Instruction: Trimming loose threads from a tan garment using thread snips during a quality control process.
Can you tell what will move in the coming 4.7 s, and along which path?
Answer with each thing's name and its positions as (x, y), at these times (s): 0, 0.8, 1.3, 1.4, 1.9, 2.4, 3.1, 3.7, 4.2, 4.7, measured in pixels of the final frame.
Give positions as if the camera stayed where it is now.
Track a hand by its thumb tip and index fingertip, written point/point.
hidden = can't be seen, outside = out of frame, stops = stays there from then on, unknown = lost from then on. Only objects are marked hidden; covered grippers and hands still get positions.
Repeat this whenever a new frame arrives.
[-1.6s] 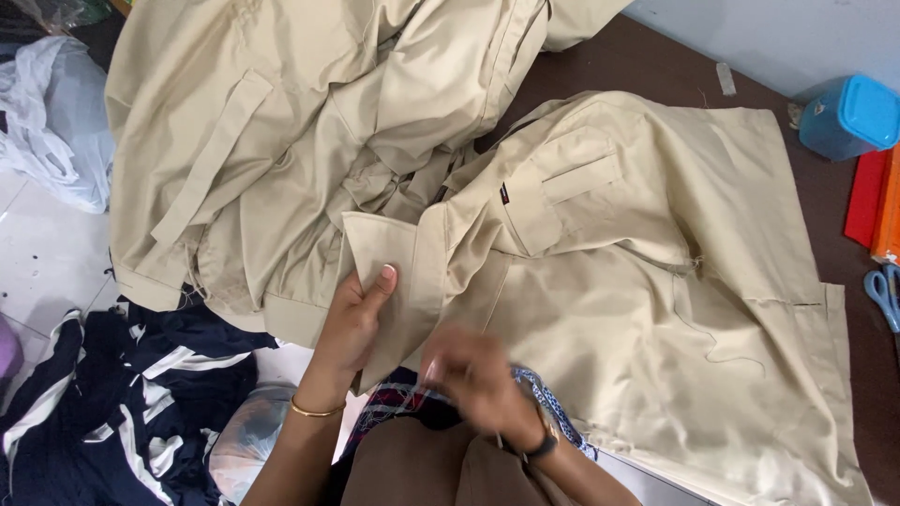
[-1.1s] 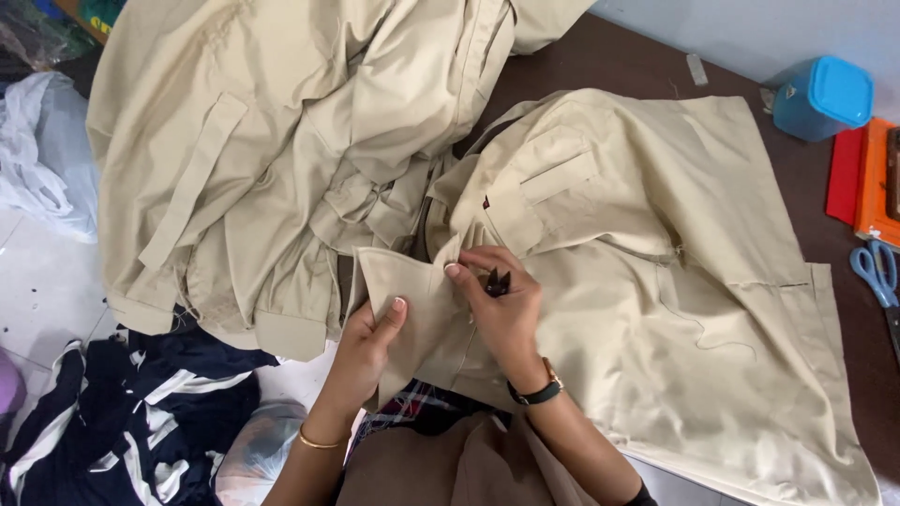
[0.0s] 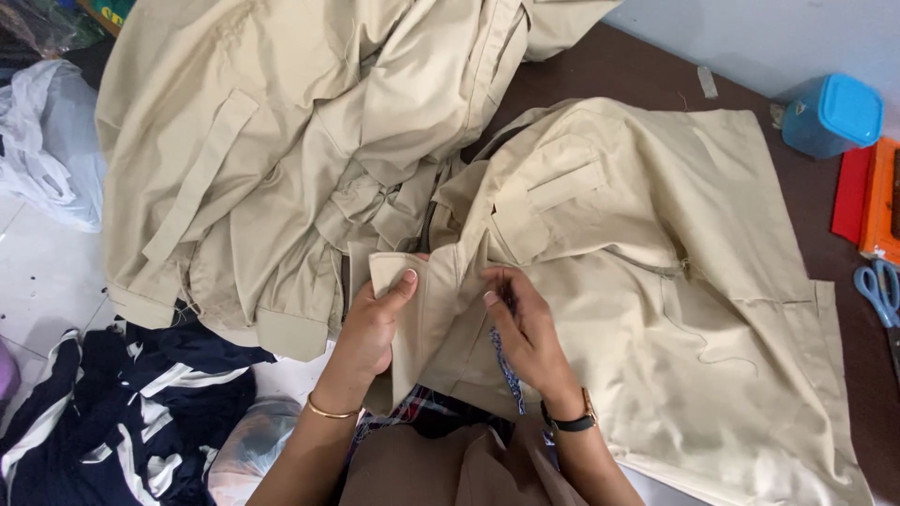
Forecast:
tan shirt with sleeve pocket: (598, 281) (592, 278) (592, 274) (593, 271) (586, 272) (586, 274) (585, 276) (586, 276) (595, 273) (522, 271)
thread snips with blue patterned lanyard: (506, 298) (485, 275) (480, 300) (477, 298) (475, 291) (475, 287) (473, 287) (473, 285) (497, 272) (540, 461)
left hand: (418, 261)/(424, 270) (460, 301)/(439, 277) (422, 259)/(437, 247) (425, 255)/(441, 239) (427, 266)/(440, 246) (426, 269)/(440, 251) (425, 273)/(437, 255) (422, 271)/(434, 253) (424, 274)/(435, 255) (296, 141)/(295, 129)
right hand: (496, 295)/(484, 279) (477, 281)/(473, 261) (468, 301)/(474, 282) (466, 300)/(475, 286) (470, 291)/(482, 283) (465, 287)/(481, 280) (467, 283)/(477, 277) (470, 282)/(476, 281) (454, 259)/(461, 256) (511, 469)/(548, 483)

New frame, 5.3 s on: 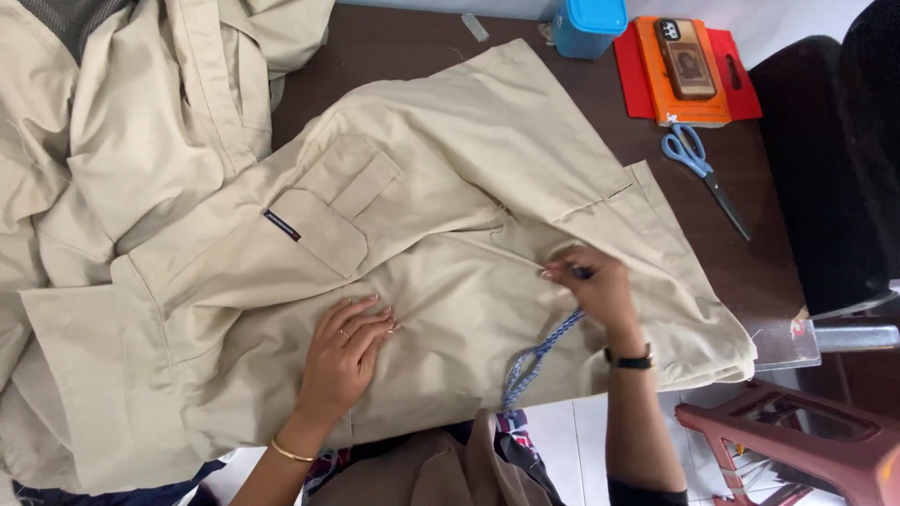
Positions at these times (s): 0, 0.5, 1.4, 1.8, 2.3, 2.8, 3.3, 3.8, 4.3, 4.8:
tan shirt with sleeve pocket: (394, 267) (404, 269) (409, 279) (415, 274) (414, 273) (410, 278) (408, 280) (412, 278) (416, 286) (414, 288)
thread snips with blue patterned lanyard: (578, 271) (512, 224) (571, 276) (641, 302) (711, 348) (758, 488) (536, 385) (500, 403) (665, 454) (663, 328)
left hand: (388, 330)/(391, 328) (353, 344)/(375, 348) (368, 342)/(378, 348) (365, 341)/(380, 349) (369, 344)/(379, 352) (373, 346)/(375, 351) (380, 343)/(381, 345) (382, 345)/(382, 343) (374, 344)/(378, 349) (374, 345)/(380, 350)
right hand: (541, 274)/(547, 268) (481, 238)/(484, 206) (545, 272)/(545, 275) (615, 295)/(624, 296) (704, 345)/(704, 332) (729, 477)/(734, 474) (527, 386)/(512, 372) (499, 387)/(486, 388) (649, 455)/(636, 460) (651, 321)/(658, 314)

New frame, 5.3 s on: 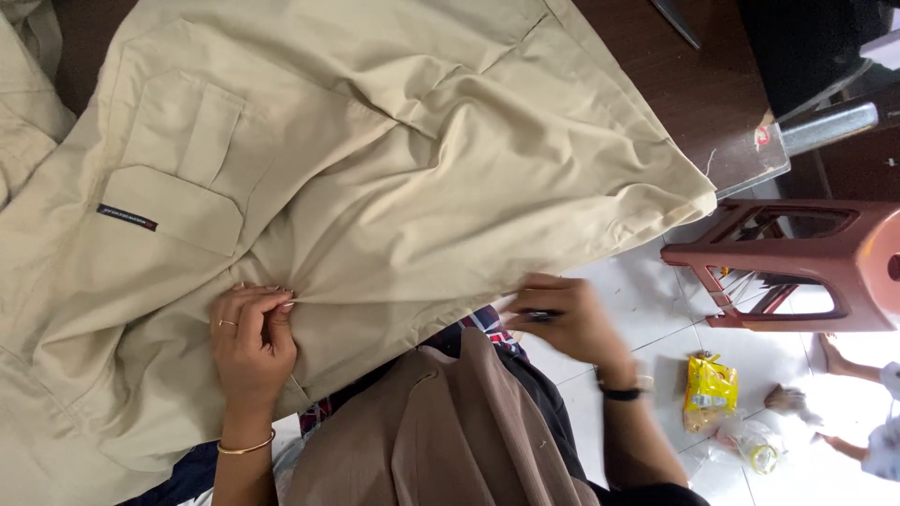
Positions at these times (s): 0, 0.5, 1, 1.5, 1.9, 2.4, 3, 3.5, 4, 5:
tan shirt with sleeve pocket: (292, 225) (293, 215) (322, 226) (327, 224) (326, 228) (331, 228) (341, 225) (341, 225) (341, 225) (319, 245)
thread snips with blue patterned lanyard: (534, 315) (500, 302) (640, 113) (666, 128) (660, 111) (598, 103) (705, 285) (730, 210) (767, 238) (369, 156)
left hand: (285, 292)/(287, 296) (277, 299)/(283, 303) (251, 358)/(264, 389) (288, 338)/(212, 275) (204, 348)/(195, 337) (383, 288)/(381, 225) (383, 287)/(387, 227) (381, 284)/(399, 245) (378, 287)/(395, 247) (283, 357)/(302, 344)
right hand: (498, 324)/(504, 317) (479, 312)/(484, 306) (618, 100)/(632, 86) (627, 138)/(639, 146) (627, 111)/(641, 126) (580, 97)/(589, 106) (668, 296)/(668, 312) (694, 189)/(697, 214) (739, 227)/(731, 238) (345, 185)/(342, 124)

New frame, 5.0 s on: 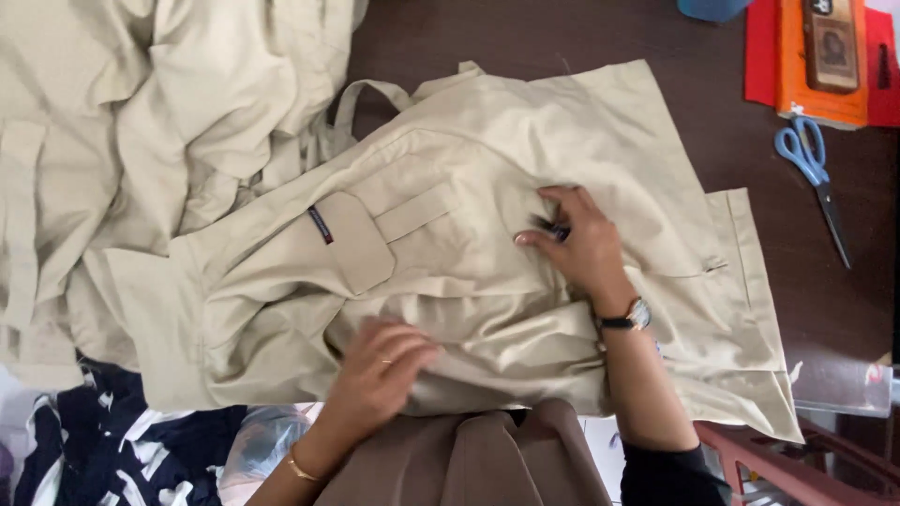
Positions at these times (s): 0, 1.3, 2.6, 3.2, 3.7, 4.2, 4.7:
tan shirt with sleeve pocket: (471, 274) (495, 270) (473, 282) (473, 278) (470, 280) (474, 277) (474, 272)
thread snips with blue patterned lanyard: (550, 228) (894, 289) (472, 335) (479, 341) (411, 342) (471, 362) (538, 304)
left hand: (419, 355)/(434, 352) (416, 187)/(407, 141) (421, 325)/(398, 303) (377, 320)/(374, 328) (382, 321)/(377, 336) (346, 414)/(316, 430) (459, 311)/(460, 301)
right hand: (518, 239)/(541, 193) (866, 261)/(890, 267) (446, 328)/(453, 325) (453, 347)/(461, 337) (411, 350)/(419, 340) (453, 369)/(455, 358) (528, 308)/(523, 310)

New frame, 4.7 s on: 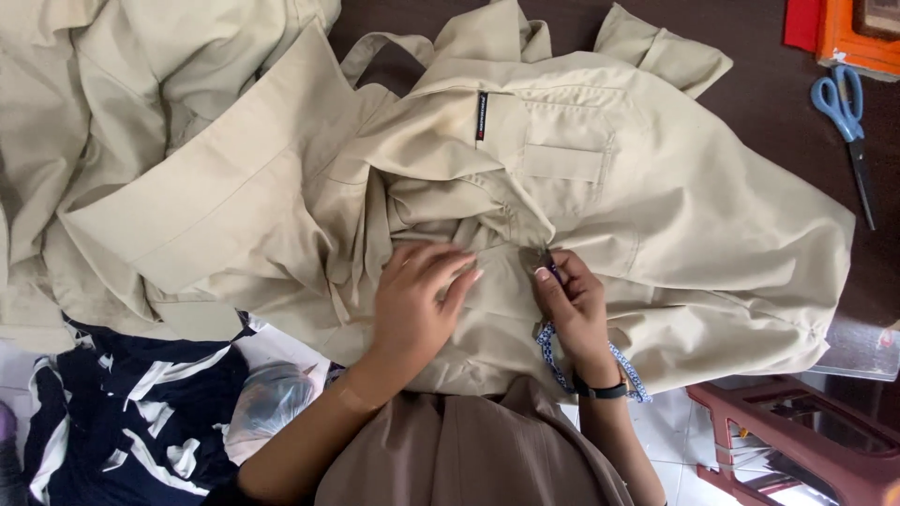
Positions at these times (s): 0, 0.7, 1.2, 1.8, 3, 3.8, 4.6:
thread snips with blue patterned lanyard: (551, 267) (536, 281) (491, 278) (491, 278) (631, 349) (547, 261) (571, 313)
left hand: (469, 274)/(471, 263) (465, 253)/(456, 254) (467, 254)/(462, 257) (466, 252)/(463, 257) (288, 420)/(268, 444) (457, 206)/(464, 212) (488, 253)/(491, 227)
right hand: (541, 271)/(535, 273) (521, 283)/(523, 280) (484, 284)/(489, 287) (487, 282)/(490, 286) (624, 363)/(615, 331) (521, 242)/(527, 232) (553, 316)/(542, 299)

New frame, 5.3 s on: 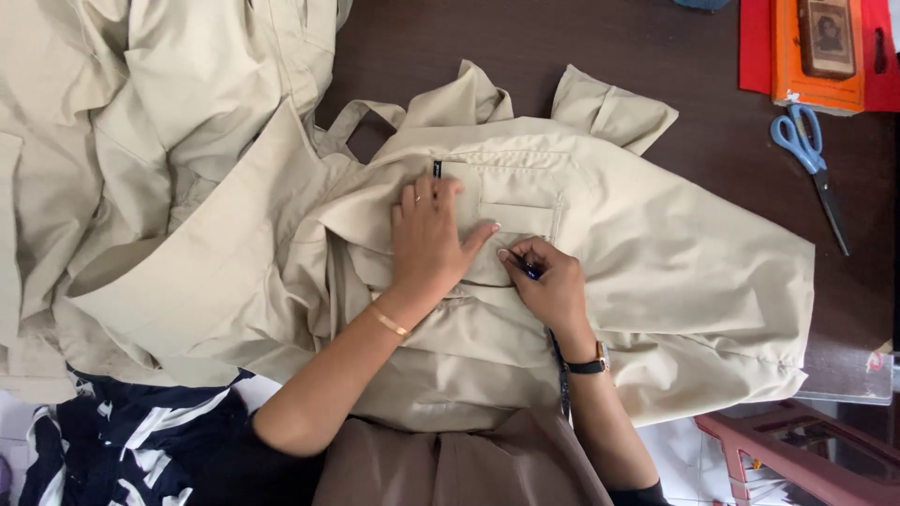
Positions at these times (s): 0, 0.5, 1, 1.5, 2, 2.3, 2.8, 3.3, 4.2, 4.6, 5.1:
thread snips with blue patterned lanyard: (522, 263) (524, 270) (526, 271) (527, 270) (508, 249) (497, 242) (491, 239) (514, 252) (519, 209) (511, 210) (432, 212)
left hand: (491, 226)/(458, 193) (468, 204)/(469, 204) (450, 207)/(450, 204) (474, 223)/(473, 223) (470, 222)/(468, 226) (476, 223)/(472, 228) (478, 223)/(475, 226) (371, 392)/(360, 419) (434, 215)/(431, 218) (389, 234)/(390, 237) (394, 259)/(394, 261)
right hand: (504, 255)/(511, 257) (509, 257)/(517, 261) (506, 255)/(514, 260) (507, 256)/(515, 260) (503, 253)/(507, 240) (497, 249)/(501, 236) (496, 246)/(501, 248) (491, 253)/(480, 237) (500, 214)/(489, 205) (492, 216)/(480, 206) (416, 215)/(397, 202)

